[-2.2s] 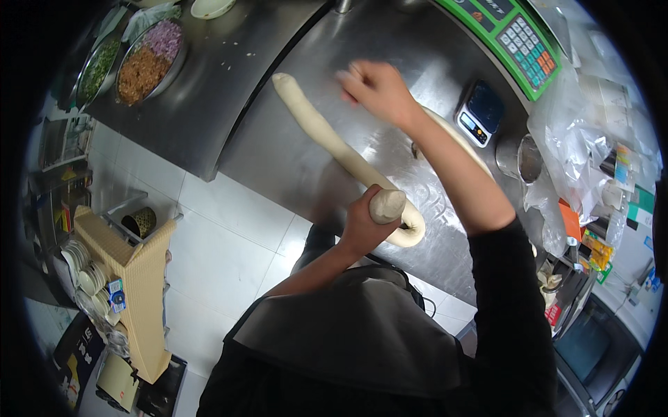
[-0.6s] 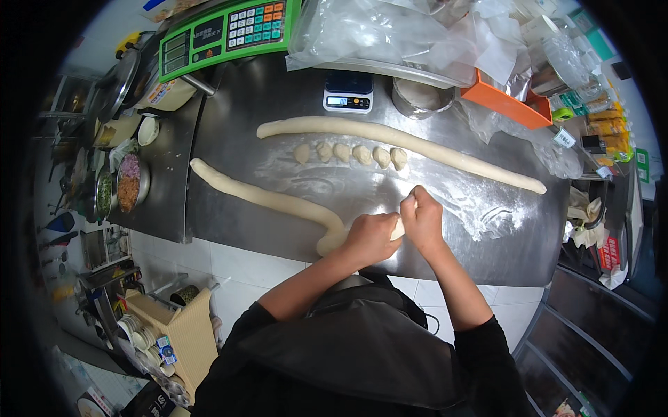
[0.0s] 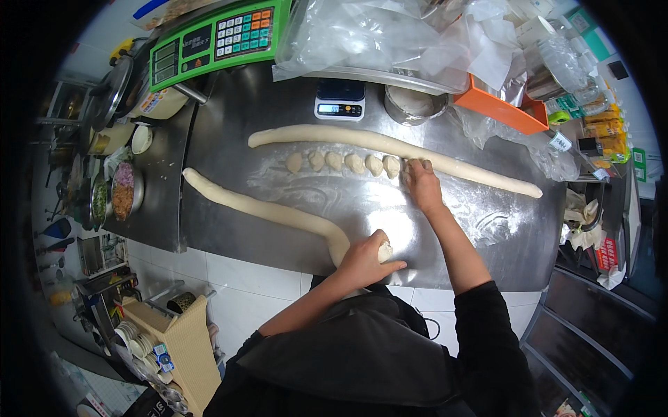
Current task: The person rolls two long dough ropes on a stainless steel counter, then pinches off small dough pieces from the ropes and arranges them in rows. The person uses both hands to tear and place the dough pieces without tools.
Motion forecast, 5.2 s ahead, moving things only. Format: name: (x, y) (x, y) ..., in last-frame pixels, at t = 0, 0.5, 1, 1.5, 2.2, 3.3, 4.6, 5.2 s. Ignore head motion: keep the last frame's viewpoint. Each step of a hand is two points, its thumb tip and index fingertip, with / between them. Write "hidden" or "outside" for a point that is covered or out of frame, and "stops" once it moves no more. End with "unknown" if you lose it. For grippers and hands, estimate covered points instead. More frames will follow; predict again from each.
long dough rope: (289, 217) (289, 216) (302, 220) (304, 220) (294, 218) (289, 217) (246, 206) (249, 207)
small dough piece: hidden hidden hidden (423, 210) (429, 180) stops
small dough piece: hidden hidden hidden hidden hidden (393, 227) (285, 181) (285, 181)
left hand: (403, 265)/(384, 244) (392, 242)/(366, 194) (411, 248)/(405, 229) (414, 259)/(413, 249) (403, 241)/(386, 202) (393, 250)/(386, 244) (325, 232)/(294, 191) (339, 242)/(333, 230)
right hand: (407, 174)/(410, 163) (400, 207)/(405, 191) (397, 239)/(402, 226) (412, 206)/(416, 207) (425, 188)/(435, 171) (383, 223)/(388, 221) (299, 235)/(297, 219) (310, 221)/(317, 217)

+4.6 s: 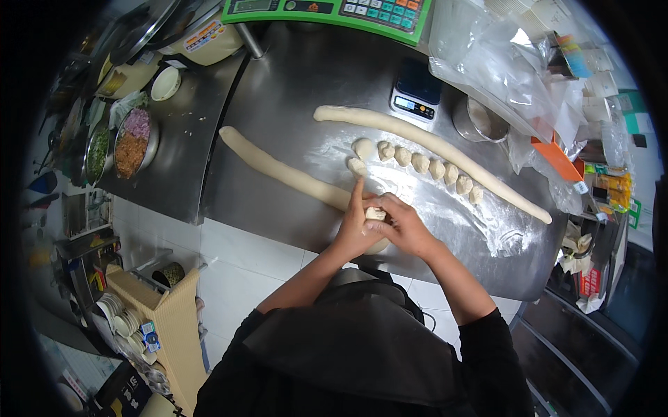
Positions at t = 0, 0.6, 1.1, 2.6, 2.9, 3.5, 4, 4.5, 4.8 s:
small dough piece: hidden hidden (395, 173) (379, 171) stops
small dough piece: hidden hidden hidden hidden hidden (402, 190) (395, 175) stops
left hand: (387, 225)/(365, 178) (399, 237)/(394, 224) (396, 240)/(381, 227) (398, 227)/(394, 208) (398, 242)/(390, 234) (398, 259)/(395, 248) (390, 242)/(382, 213) (399, 233)/(392, 188) (398, 239)/(397, 228)
right hand: (372, 226)/(370, 208) (385, 213)/(393, 211) (392, 179)/(402, 164) (374, 210)/(386, 208) (386, 212)/(392, 214) (401, 186)/(407, 189) (392, 184)/(397, 171) (387, 223)/(390, 207) (378, 228)/(392, 214)

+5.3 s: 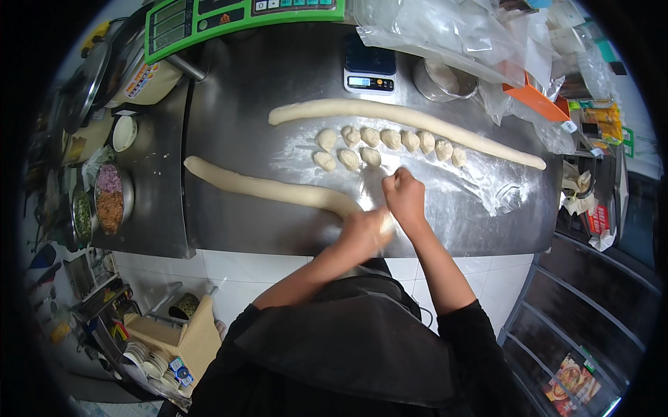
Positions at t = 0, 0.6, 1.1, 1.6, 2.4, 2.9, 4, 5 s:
long dough rope: (284, 192) (280, 191) (287, 193) (290, 194) (287, 193) (290, 193) (290, 205) (290, 203)
small dough piece: (395, 182) (389, 159) stops
left hand: (396, 240)/(392, 227) (391, 232)/(379, 198) (398, 223)/(395, 203) (402, 223)/(397, 215) (396, 222)/(387, 196) (395, 220)/(389, 189) (403, 228)/(394, 206) (391, 213)/(385, 197)
right hand: (393, 174)/(399, 178) (382, 168)/(390, 154) (390, 212)/(391, 197) (391, 203)/(399, 200) (401, 174)/(406, 159) (390, 208)/(390, 195) (423, 172)/(429, 158) (374, 208)/(385, 195)

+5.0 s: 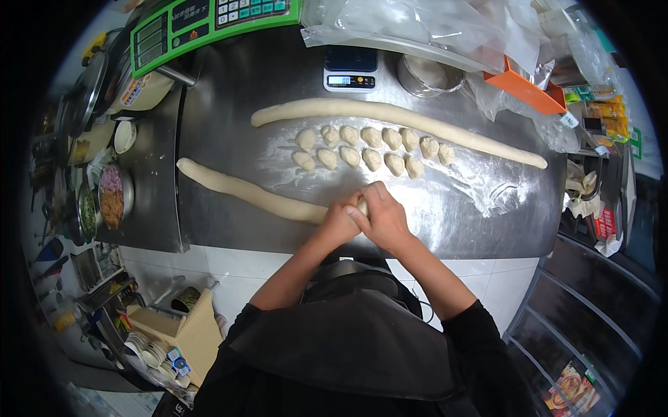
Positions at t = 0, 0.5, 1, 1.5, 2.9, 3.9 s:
long dough rope: (269, 202) (290, 205) (275, 204) (272, 202) (290, 216) (263, 215)
left hand: (372, 212)/(367, 196) (403, 259)/(399, 251) (376, 222)/(376, 199) (373, 210)/(360, 167) (391, 239)/(378, 230) (369, 248)/(350, 189)
right hand: (349, 207)/(362, 194) (414, 167)/(423, 166) (427, 174)/(433, 158) (367, 209)/(366, 191) (439, 167)/(451, 160) (352, 249)/(349, 229)

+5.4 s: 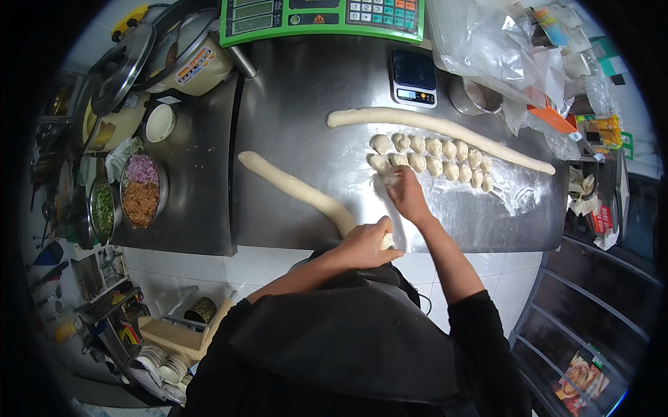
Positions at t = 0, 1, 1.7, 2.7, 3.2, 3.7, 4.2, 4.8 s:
small dough piece: (389, 177) (376, 184) stops
small dough piece: hidden hidden (419, 181) (399, 184) stops
left hand: (397, 254)/(387, 234) (404, 228)/(402, 214) (405, 239)/(391, 225) (394, 220)/(390, 201) (405, 245)/(401, 239) (401, 227)/(393, 200) (387, 221)/(386, 191) (397, 235)/(390, 230)
right hand: (389, 188)/(397, 172) (397, 221)/(401, 209) (412, 187)/(421, 174) (385, 214)/(389, 200) (413, 185)/(419, 187) (408, 193)/(416, 178) (385, 217)/(386, 203) (398, 201)/(401, 205)

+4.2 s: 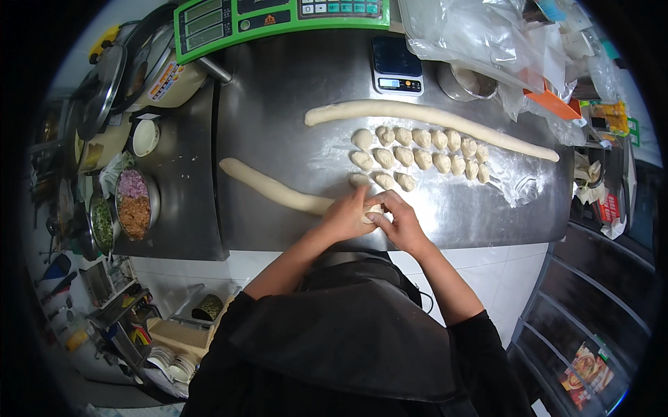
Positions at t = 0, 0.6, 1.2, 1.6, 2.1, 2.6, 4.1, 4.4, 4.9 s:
long dough rope: (294, 200) (297, 203) (350, 219) (348, 215) (353, 218) (367, 223) (361, 205) (365, 209) (375, 223)
small dough piece: hidden (393, 203) (419, 179) stops
left hand: (374, 220)/(372, 188) (383, 235)/(376, 230) (422, 260)/(405, 238) (412, 232)/(397, 175) (418, 233)/(415, 220) (434, 266)/(428, 260) (421, 220)/(416, 209) (426, 230)/(421, 218) (429, 253)/(423, 242)
right hand: (369, 217)/(370, 203) (384, 200)/(387, 203) (420, 184)/(423, 175) (404, 227)/(405, 207) (408, 221)/(418, 214) (450, 182)/(456, 185) (410, 205)/(418, 203) (420, 205)/(425, 206) (461, 182)/(469, 185)

